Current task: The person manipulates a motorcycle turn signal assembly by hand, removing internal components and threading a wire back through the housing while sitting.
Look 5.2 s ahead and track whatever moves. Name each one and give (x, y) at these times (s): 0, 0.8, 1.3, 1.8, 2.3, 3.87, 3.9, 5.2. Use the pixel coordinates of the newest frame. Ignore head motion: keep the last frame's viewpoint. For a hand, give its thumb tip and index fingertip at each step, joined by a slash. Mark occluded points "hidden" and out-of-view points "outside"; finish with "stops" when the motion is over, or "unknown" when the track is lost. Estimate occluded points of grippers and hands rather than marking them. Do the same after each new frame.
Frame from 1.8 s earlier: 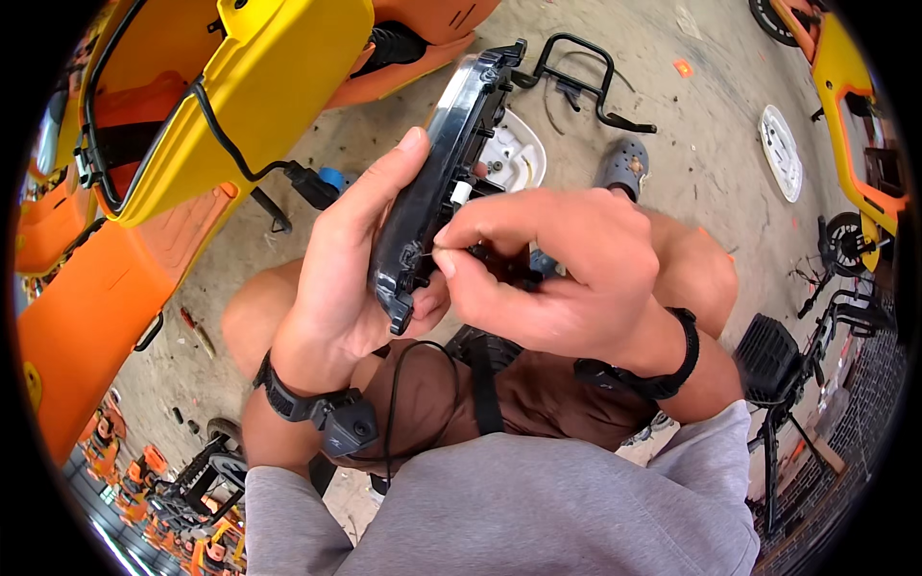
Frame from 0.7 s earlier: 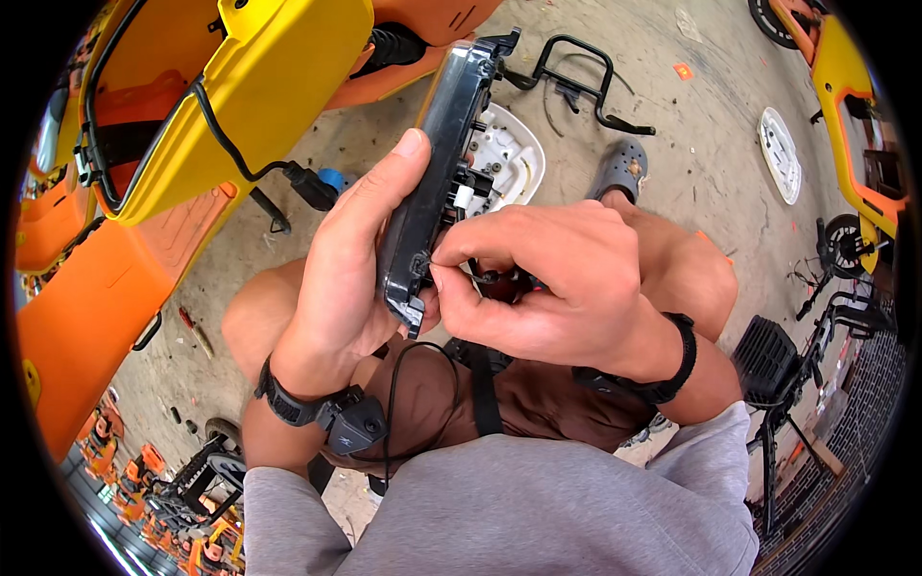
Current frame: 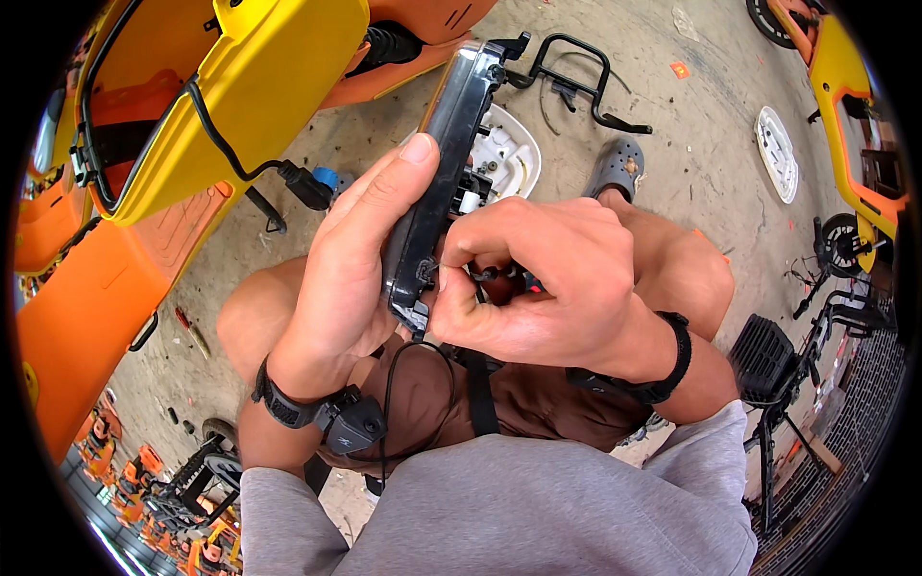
black turn signal light assembly: (444, 180) (444, 182) (448, 185) (406, 160) (401, 155) (416, 149) (418, 148) (431, 137)
small metal screwdriver bit: (487, 274) (485, 280) (486, 281) (497, 209) (510, 197) (452, 245) (453, 244) (440, 264)
left hand: (395, 140)/(468, 167) (413, 140)/(460, 174) (406, 144)/(472, 169) (376, 129)/(420, 171) (367, 128)/(408, 163) (357, 112)/(438, 129) (358, 112)/(438, 130) (430, 154)/(411, 129)
right hand: (448, 262)/(461, 253) (449, 265)/(457, 256) (459, 268)/(475, 266) (497, 245)/(441, 149) (534, 206)/(463, 163) (482, 263)/(466, 227) (480, 263)/(464, 228) (457, 260)/(444, 262)

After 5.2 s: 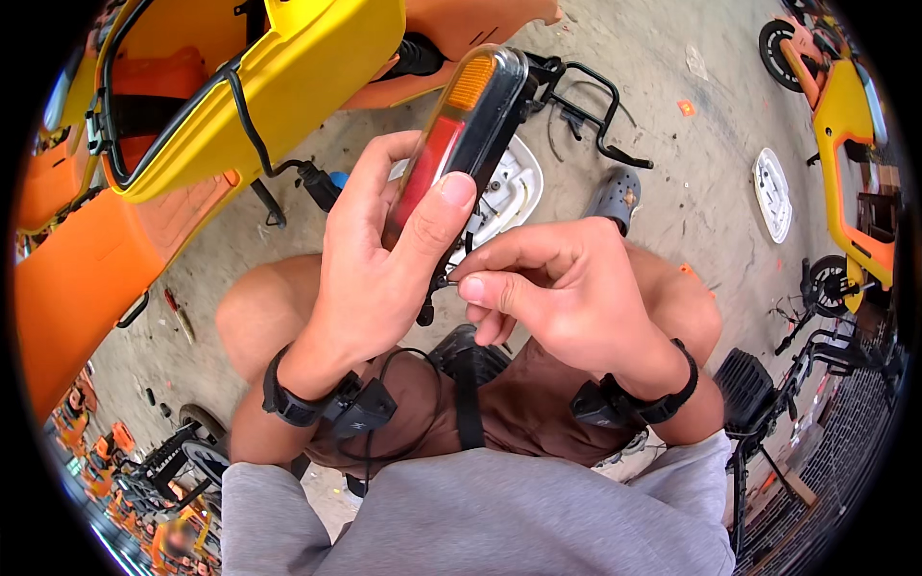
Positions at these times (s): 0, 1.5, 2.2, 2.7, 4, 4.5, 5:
black turn signal light assembly: (461, 166) (469, 174) (459, 173) (430, 164) (433, 167) (462, 178) (455, 179)
small metal screwdriver bit: (455, 282) (452, 303) (454, 294) (461, 269) (452, 265) (452, 284) (448, 297)
left hand: (463, 183)/(440, 153) (459, 188)/(464, 149) (436, 163)/(457, 144) (399, 126)/(435, 130) (416, 135)/(433, 144) (452, 160)/(456, 158) (425, 147)/(466, 152)
right hand: (472, 280)/(459, 280) (473, 277)/(454, 307) (468, 257)/(439, 301) (469, 286)/(471, 260) (466, 280)/(467, 269) (472, 283)/(468, 302) (467, 270)/(443, 322)

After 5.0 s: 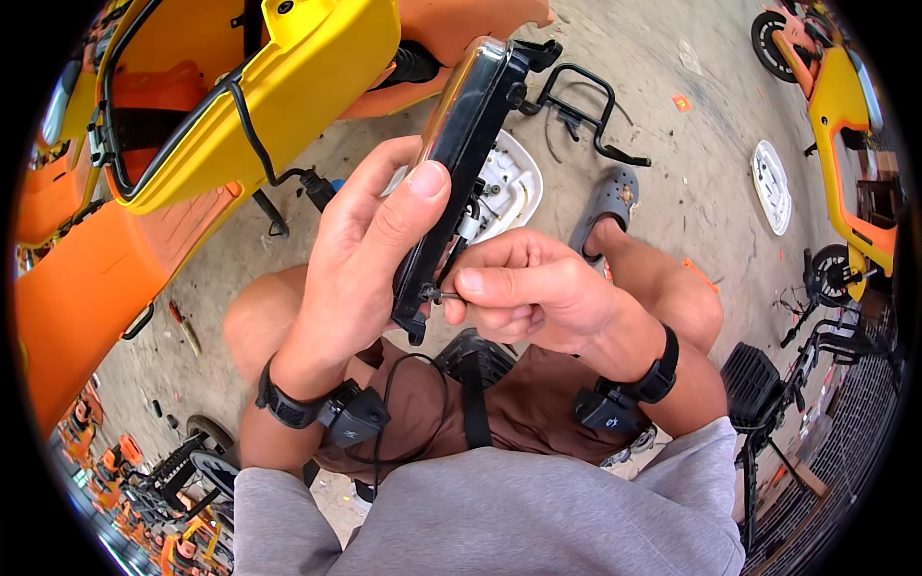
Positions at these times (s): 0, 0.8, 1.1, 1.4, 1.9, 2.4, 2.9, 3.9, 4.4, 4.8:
black turn signal light assembly: (454, 180) (442, 178) (441, 177) (441, 178) (443, 178) (437, 174) (439, 172) (430, 165) (439, 167) (444, 165)
left hand: (424, 149)/(463, 154) (405, 144)/(453, 155) (400, 144)/(452, 157) (401, 142)/(448, 154) (406, 143)/(446, 149) (399, 143)/(441, 150) (411, 139)/(440, 139) (400, 141)/(431, 146) (427, 149)/(431, 143) (430, 157)/(434, 139)
right hand: (469, 268)/(447, 321) (467, 308)/(457, 290) (466, 305)/(460, 281) (466, 296)/(468, 278) (466, 307)/(460, 285) (466, 300)/(463, 279) (466, 296)/(462, 274) (471, 290)/(469, 274) (471, 291)/(464, 270) (464, 291)/(449, 284)

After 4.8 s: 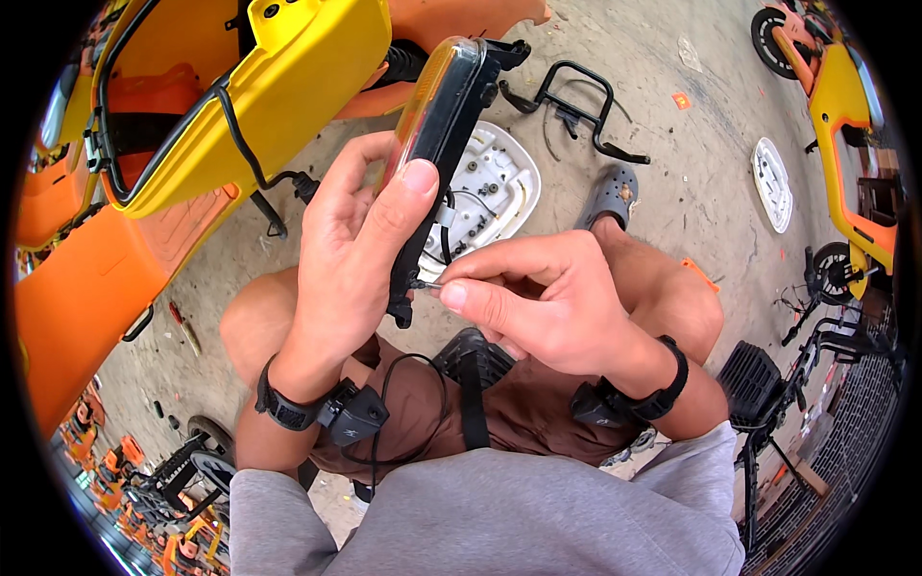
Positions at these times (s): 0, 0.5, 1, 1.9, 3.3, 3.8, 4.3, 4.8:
black turn signal light assembly: (434, 167) (420, 157) (412, 148) (404, 162) (412, 162) (400, 162) stops
small metal screwdriver bit: (435, 285) (426, 288) (433, 281) (439, 273) (444, 273) (443, 269) (441, 269) (457, 268)
left hand: (417, 160)/(424, 140) (397, 150)/(411, 130) (372, 136)/(415, 130) (368, 135)/(414, 139) (381, 136)/(410, 146) (360, 133)/(406, 139) (363, 138)/(409, 143) (367, 140)/(408, 141)
right hand: (455, 294)/(441, 287) (453, 275)/(422, 303) (462, 267)/(425, 299) (455, 288)/(450, 258) (466, 282)/(456, 282) (472, 270)/(451, 266) (460, 283)/(448, 261) (459, 290)/(454, 263)

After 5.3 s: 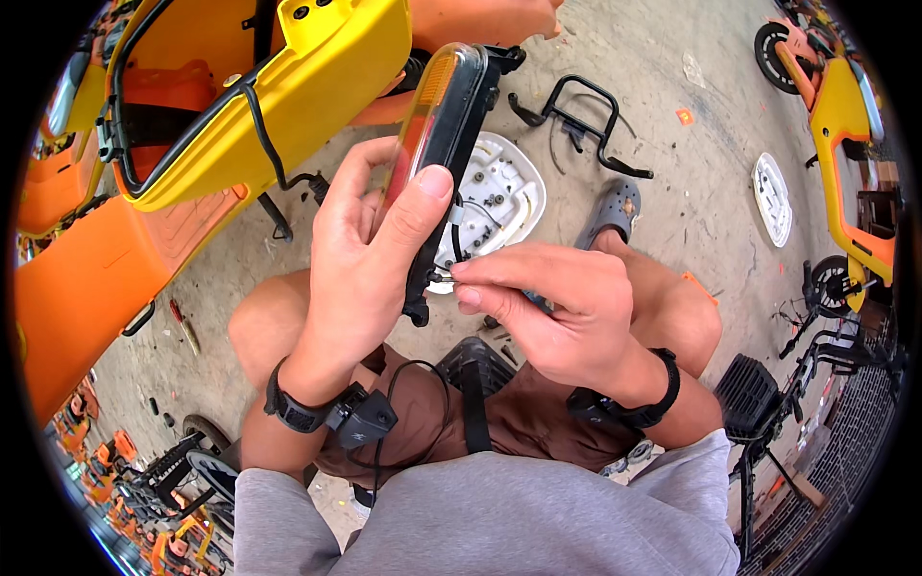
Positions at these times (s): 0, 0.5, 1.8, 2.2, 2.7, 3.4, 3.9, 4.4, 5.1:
small metal screwdriver bit: (451, 279) (448, 290) (461, 287) (455, 298) (447, 294) (473, 269) (459, 275) stops
left hand: (433, 163)/(425, 148) (442, 179)/(434, 146) (436, 173)/(430, 148) (429, 165)/(425, 144) (409, 153)/(421, 149) (410, 154)/(423, 153) (403, 151)/(421, 158) (406, 151)/(422, 154) (419, 154)/(428, 156)
right hand: (474, 289)/(463, 272) (468, 290)/(449, 286) (486, 259)/(461, 285) (478, 291)/(459, 290) (474, 312)/(464, 291) (481, 287)/(468, 249) (476, 289)/(463, 260) (471, 293)/(464, 260) (474, 283)/(489, 263)

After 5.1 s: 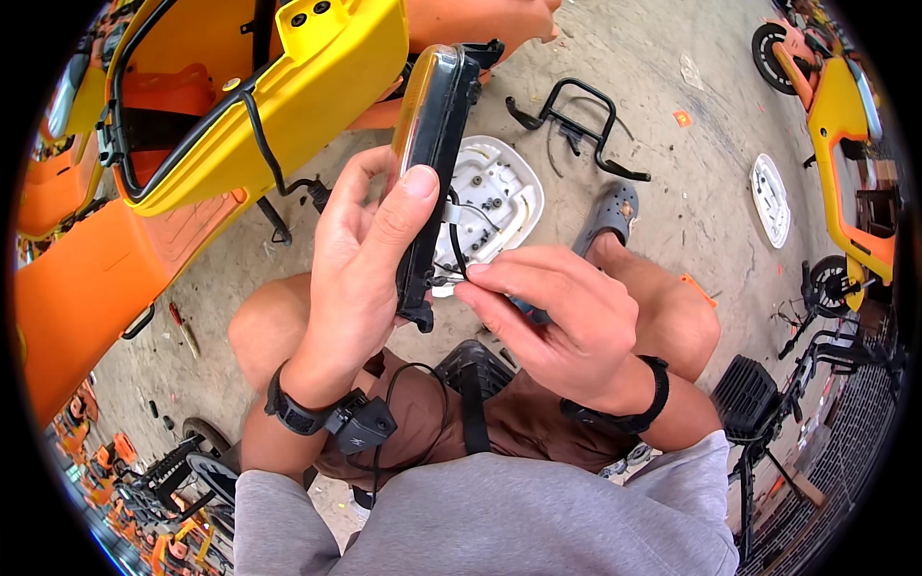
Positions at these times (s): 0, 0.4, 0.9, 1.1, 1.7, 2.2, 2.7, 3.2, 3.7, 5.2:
black turn signal light assembly: (431, 176) (441, 181) (445, 178) (451, 180) (458, 176) (461, 191) (420, 174) (402, 183) stops
small metal screwdriver bit: (455, 281) (447, 286) (443, 297) (443, 299) (446, 305) (472, 438) (480, 270) (499, 257) (504, 249) (497, 250)
left hand: (416, 161)/(426, 161) (427, 169)/(430, 163) (437, 184)/(429, 154) (444, 183)/(433, 152) (450, 195)/(441, 160) (458, 193)/(448, 171) (381, 146)/(438, 167) (356, 148)/(439, 163) (365, 158)/(434, 170) (368, 161)/(426, 174)
right hand: (471, 287)/(486, 268) (462, 297)/(468, 276) (459, 301)/(451, 291) (460, 294)/(447, 293) (466, 289)/(445, 299) (473, 371)/(452, 371) (507, 268)/(479, 267) (517, 265)/(480, 245) (523, 249)/(470, 253) (507, 254)/(462, 247)

